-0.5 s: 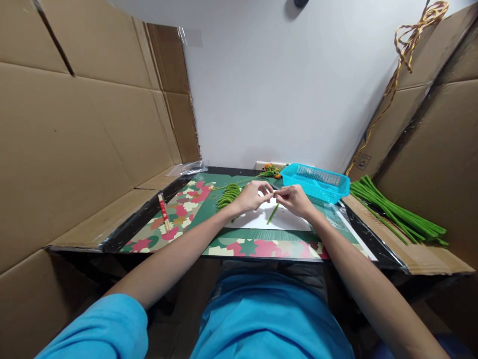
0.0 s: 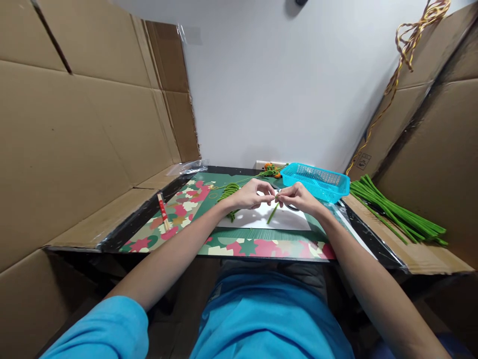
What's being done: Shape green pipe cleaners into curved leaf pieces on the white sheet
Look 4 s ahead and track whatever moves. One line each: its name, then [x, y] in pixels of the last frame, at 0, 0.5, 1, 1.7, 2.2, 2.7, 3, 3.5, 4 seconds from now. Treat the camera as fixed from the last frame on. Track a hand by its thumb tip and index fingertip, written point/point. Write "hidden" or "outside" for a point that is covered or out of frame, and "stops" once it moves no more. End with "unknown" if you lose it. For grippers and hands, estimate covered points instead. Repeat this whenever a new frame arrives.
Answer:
long green pipe cleaner: [275, 194] [274, 195] [269, 195] [279, 187] [279, 181] [279, 186] [278, 187] stops
left hand: [279, 199]/[277, 199] [280, 198]/[277, 199] [280, 192]/[276, 199] [278, 193]/[279, 199] [279, 192]/[277, 199] [279, 192]/[280, 197] [278, 191]/[281, 197] [280, 192]/[279, 201] [279, 188]/[276, 196]
right hand: [277, 199]/[279, 208] [279, 197]/[278, 206] [278, 189]/[278, 197] [290, 173]/[293, 179] [290, 181]/[287, 169] [282, 183]/[279, 188] [278, 185]/[279, 194] [277, 186]/[276, 189] [277, 184]/[278, 193]

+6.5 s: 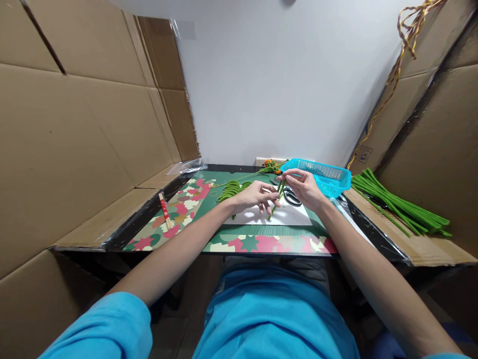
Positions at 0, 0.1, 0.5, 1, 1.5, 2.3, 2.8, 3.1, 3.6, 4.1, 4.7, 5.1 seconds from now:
left hand: [284, 195]/[280, 202] [285, 196]/[279, 202] [285, 195]/[283, 200] [285, 197]/[282, 205] [285, 196]/[281, 206] [286, 195]/[283, 205] [286, 195]/[284, 205] [285, 190]/[287, 201] [286, 198]/[287, 203] [287, 199]/[289, 203] [289, 204]/[290, 206] [289, 207]/[291, 209]
right hand: [286, 177]/[284, 175] [286, 177]/[284, 175] [288, 175]/[287, 173] [285, 178]/[285, 175] [287, 175]/[286, 172] [289, 173]/[281, 174] [288, 175]/[284, 175] [287, 177]/[281, 176] [284, 181]/[280, 180] [287, 179]/[282, 180] [284, 184]/[284, 184] [285, 185]/[282, 185]

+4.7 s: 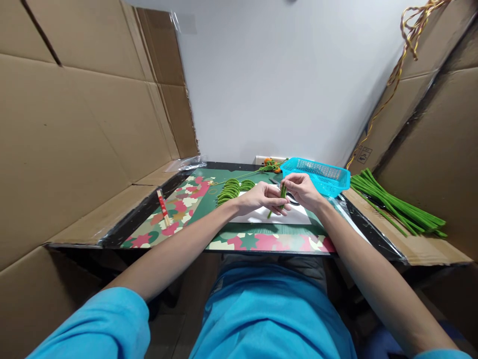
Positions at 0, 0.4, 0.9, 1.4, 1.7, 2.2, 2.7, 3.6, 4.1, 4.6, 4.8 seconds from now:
long green pipe cleaner: [283, 190] [283, 191] [284, 194] [283, 195] [282, 196] [282, 196] [280, 193] [276, 187] [267, 180] [254, 174] [252, 174]
black-handled scissors: [291, 196] [291, 196] [291, 196] [291, 196] [291, 196] [291, 196] [291, 196] [291, 196] [284, 189] [279, 182] [277, 176]
left hand: [289, 203]/[290, 205] [289, 205]/[290, 207] [289, 208]/[289, 210] [289, 207]/[290, 208] [289, 208]/[289, 207] [288, 199]/[291, 203] [288, 196]/[286, 200] [280, 187]/[280, 193] [275, 179]/[268, 178] [259, 171]/[255, 171] [256, 169]/[253, 169]
right hand: [284, 182]/[284, 183] [285, 183]/[282, 184] [283, 186]/[281, 186] [282, 188]/[283, 186] [281, 187]/[284, 186] [282, 184]/[284, 186] [278, 181]/[281, 191] [277, 179]/[279, 187] [287, 188]/[289, 189] [286, 189]/[285, 180] [285, 183]/[281, 172]

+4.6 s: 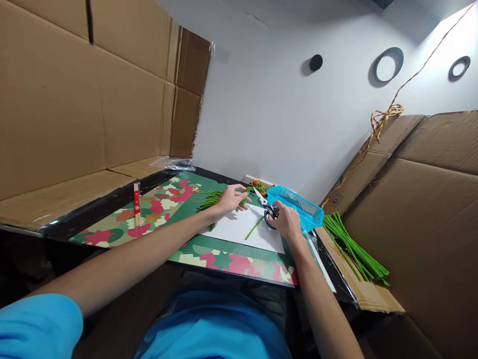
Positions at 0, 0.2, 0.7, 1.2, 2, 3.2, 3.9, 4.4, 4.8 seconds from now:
long green pipe cleaner: [246, 194] [244, 194] [246, 185] [247, 187] [256, 194] [254, 193] stops
left hand: [251, 193]/[247, 192] [248, 190]/[245, 190] [251, 185]/[246, 187] [251, 186]/[248, 186] [256, 197]/[257, 196] stops
right hand: [270, 216]/[272, 207] [272, 210]/[271, 199] [277, 207]/[259, 210] [278, 205]/[258, 219] [276, 204]/[254, 216] [256, 222]/[253, 210] stops

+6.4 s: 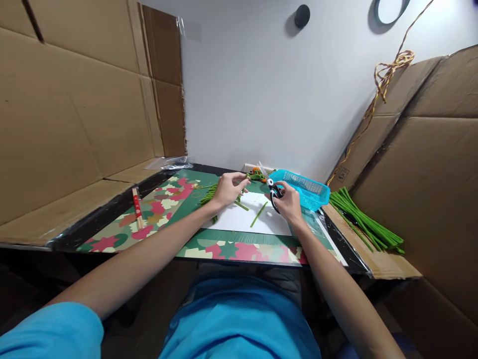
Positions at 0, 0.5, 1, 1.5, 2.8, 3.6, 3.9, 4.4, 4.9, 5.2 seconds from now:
long green pipe cleaner: [246, 179] [233, 182] [235, 181] [237, 184] [240, 186] [253, 190] [255, 194] stops
black-handled scissors: [272, 188] [272, 196] [269, 199] [280, 202] stops
straight green pipe cleaner piece: [258, 214] [258, 214] [258, 214] [258, 214] [266, 225] [270, 223] stops
short green pipe cleaner piece: [241, 205] [241, 205] [241, 205] [239, 206] [252, 210] [263, 212] stops
left hand: [251, 180]/[250, 179] [239, 167]/[239, 175] [242, 171]/[243, 172] [242, 175]/[244, 179] [244, 182]/[247, 183] [255, 192]/[253, 192] [257, 198]/[258, 197] [258, 198]/[257, 191] [258, 197]/[256, 195] [257, 197]/[255, 198]
right hand: [268, 193]/[272, 185] [276, 203]/[272, 192] [275, 200]/[272, 200] [246, 211]/[243, 214] [256, 211]/[256, 213] [257, 196]/[255, 197] stops

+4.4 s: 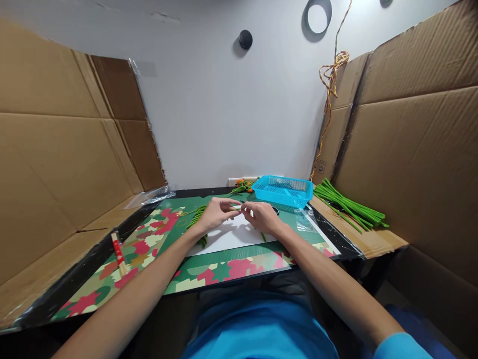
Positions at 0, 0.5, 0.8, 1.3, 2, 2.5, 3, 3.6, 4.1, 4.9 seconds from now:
left hand: [244, 213]/[243, 206] [244, 213]/[243, 210] [244, 213]/[243, 214] [244, 214]/[244, 214] [243, 215]/[244, 214] [244, 214]/[244, 214] [243, 216]/[243, 215] [239, 200]/[236, 211] [242, 206]/[237, 208] [242, 209]/[241, 213]
right hand: [245, 213]/[241, 213] [245, 212]/[242, 214] [246, 212]/[244, 215] [248, 215]/[245, 216] [248, 216]/[244, 217] [244, 214]/[244, 217] [244, 216]/[242, 218] [247, 203]/[250, 210] [251, 197]/[257, 208] [246, 199]/[252, 205]

